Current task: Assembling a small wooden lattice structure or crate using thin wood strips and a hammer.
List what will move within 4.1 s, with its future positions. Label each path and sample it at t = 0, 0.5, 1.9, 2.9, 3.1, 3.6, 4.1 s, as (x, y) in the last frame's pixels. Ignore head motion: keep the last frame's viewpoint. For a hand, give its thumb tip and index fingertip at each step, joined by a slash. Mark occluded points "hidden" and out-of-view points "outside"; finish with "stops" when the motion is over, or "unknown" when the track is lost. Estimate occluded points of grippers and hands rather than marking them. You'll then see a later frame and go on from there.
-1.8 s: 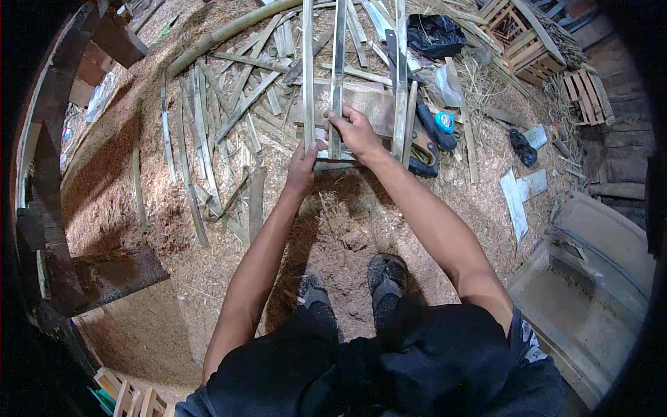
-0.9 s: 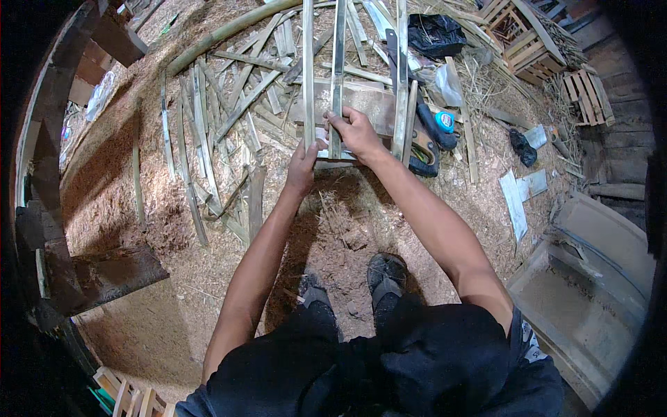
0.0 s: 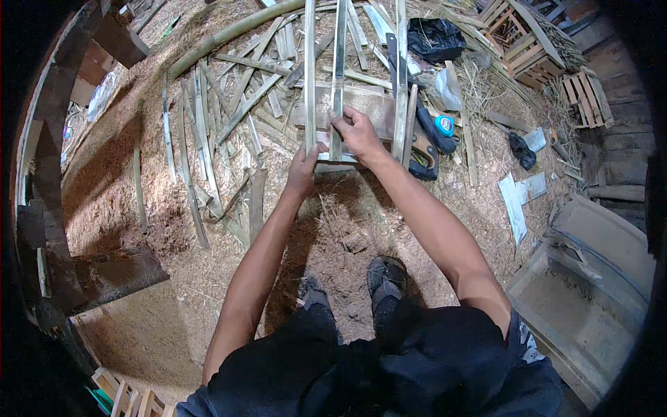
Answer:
bamboo strip with dark stain: hidden hidden (218, 120) (340, 168) (336, 192) (327, 199) (325, 199)
left hand: (311, 144)/(322, 148) (305, 127)/(322, 136) (229, 137)/(222, 127) (334, 235)/(333, 240) (294, 168)/(297, 171) (320, 124)/(322, 127) (317, 123)/(321, 129)
right hand: (329, 113)/(327, 117) (393, 119)/(390, 120) (332, 116)/(331, 106) (340, 145)/(330, 150) (330, 157)/(323, 163) (321, 168)/(315, 174) (320, 168)/(315, 174)

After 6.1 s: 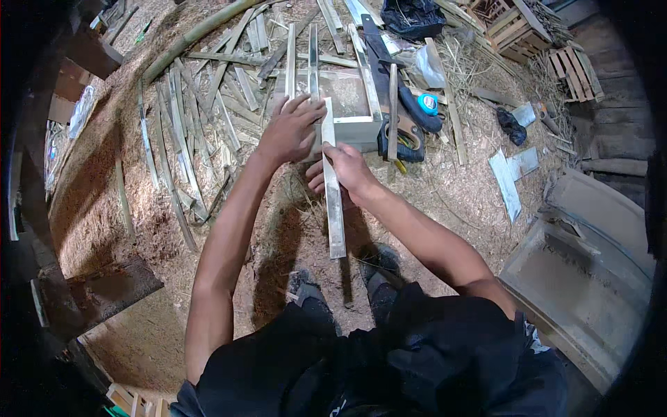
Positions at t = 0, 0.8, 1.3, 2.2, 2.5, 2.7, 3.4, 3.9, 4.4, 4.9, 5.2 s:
bamboo strip with dark stain: (332, 178) (341, 186) (338, 194) (329, 181) (330, 181) (330, 179) (331, 179) (347, 177) (362, 173) (364, 174) (336, 169)
pale bamboo strip: (331, 24) (331, 24) (324, 11) (365, 60) (365, 64) (366, 64) (364, 66) (358, 64) (357, 63) (357, 62) (344, 61)
left hand: (312, 130)/(323, 110) (332, 137)/(325, 115) (330, 140)/(324, 118) (328, 134)/(320, 115) (328, 135)/(321, 114) (328, 134)/(321, 113) (328, 133)/(322, 113) (332, 134)/(325, 113) (336, 131)/(328, 111) (338, 131)/(330, 111) (320, 124)/(317, 107)
right hand: (326, 141)/(318, 150) (337, 59)/(336, 62) (336, 46)/(341, 50) (375, 98)/(374, 102) (375, 99)/(375, 104) (374, 97)/(375, 102) (375, 102)/(381, 106) (371, 102)/(378, 86) (375, 98)/(384, 85) (376, 95)/(387, 87) (362, 76)/(353, 80)

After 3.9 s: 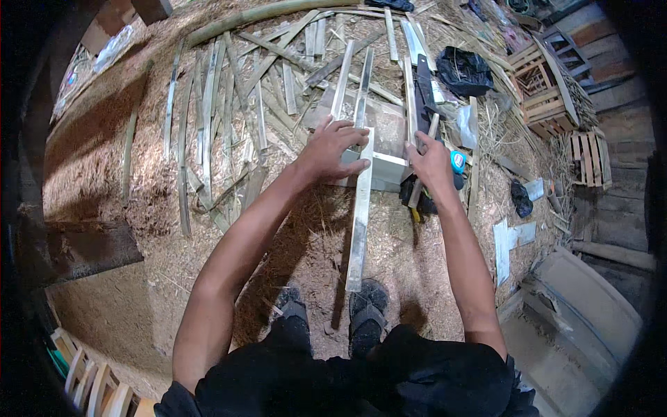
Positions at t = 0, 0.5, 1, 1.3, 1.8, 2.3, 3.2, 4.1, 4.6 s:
bamboo strip with dark stain: (362, 208) (372, 209) (374, 210) (353, 198) stops
pale bamboo strip: (411, 106) (412, 105) (412, 104) (402, 100) (370, 96) (369, 98) (367, 96) (347, 89) (346, 90)
left hand: (365, 166)/(364, 142) (372, 164)/(368, 141) (373, 165)/(369, 142) (359, 153)/(361, 135) (347, 132)/(352, 138) (351, 140)/(349, 141) (353, 150)/(351, 150) (334, 143)/(333, 143) (333, 143)/(331, 143)
right hand: (409, 145)/(419, 132) (415, 144)/(425, 133) (417, 141)/(427, 135) (411, 119)/(401, 119) (370, 110)/(363, 117) (367, 113)/(373, 120) (361, 113)/(364, 120) (342, 107)/(348, 110) (343, 107)/(348, 108)

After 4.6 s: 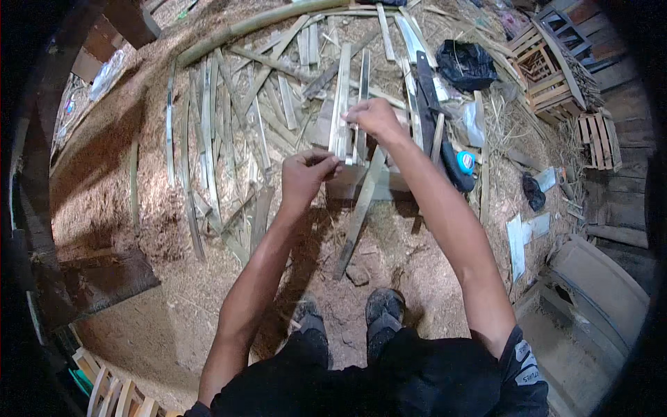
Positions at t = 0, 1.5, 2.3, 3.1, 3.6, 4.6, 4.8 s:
pale bamboo strip: (343, 100) (361, 101) (355, 105) (346, 109) (354, 104) (396, 92) (375, 100)
left hand: (334, 159)/(333, 157) (341, 173)/(343, 161) (336, 170)/(339, 164) (334, 173)/(338, 160) (339, 171)/(339, 162) (397, 125)/(392, 127) (390, 133)/(384, 138)
right hand: (342, 117)/(347, 117) (360, 49)/(360, 41) (352, 43)/(354, 41) (354, 42)/(356, 40) (353, 43)/(356, 41) outside/(403, 4) (387, 65)/(388, 72)

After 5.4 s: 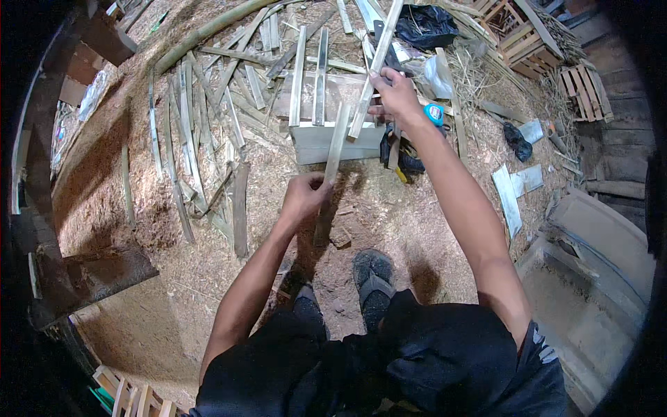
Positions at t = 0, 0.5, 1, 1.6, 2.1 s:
bamboo strip with dark stain: (331, 172) (318, 109) (342, 88) stops
pale bamboo strip: (376, 65) (355, 65) (360, 70) (365, 74) (348, 80)
left hand: (334, 179)/(329, 177) (333, 106)/(321, 96) (338, 135)/(340, 106) (335, 134)/(345, 113) (329, 136)/(342, 114)
right hand: (373, 74)/(371, 76) (362, 71)/(365, 74) (354, 78)/(356, 85) (356, 79)/(360, 91) (344, 87)/(355, 91)

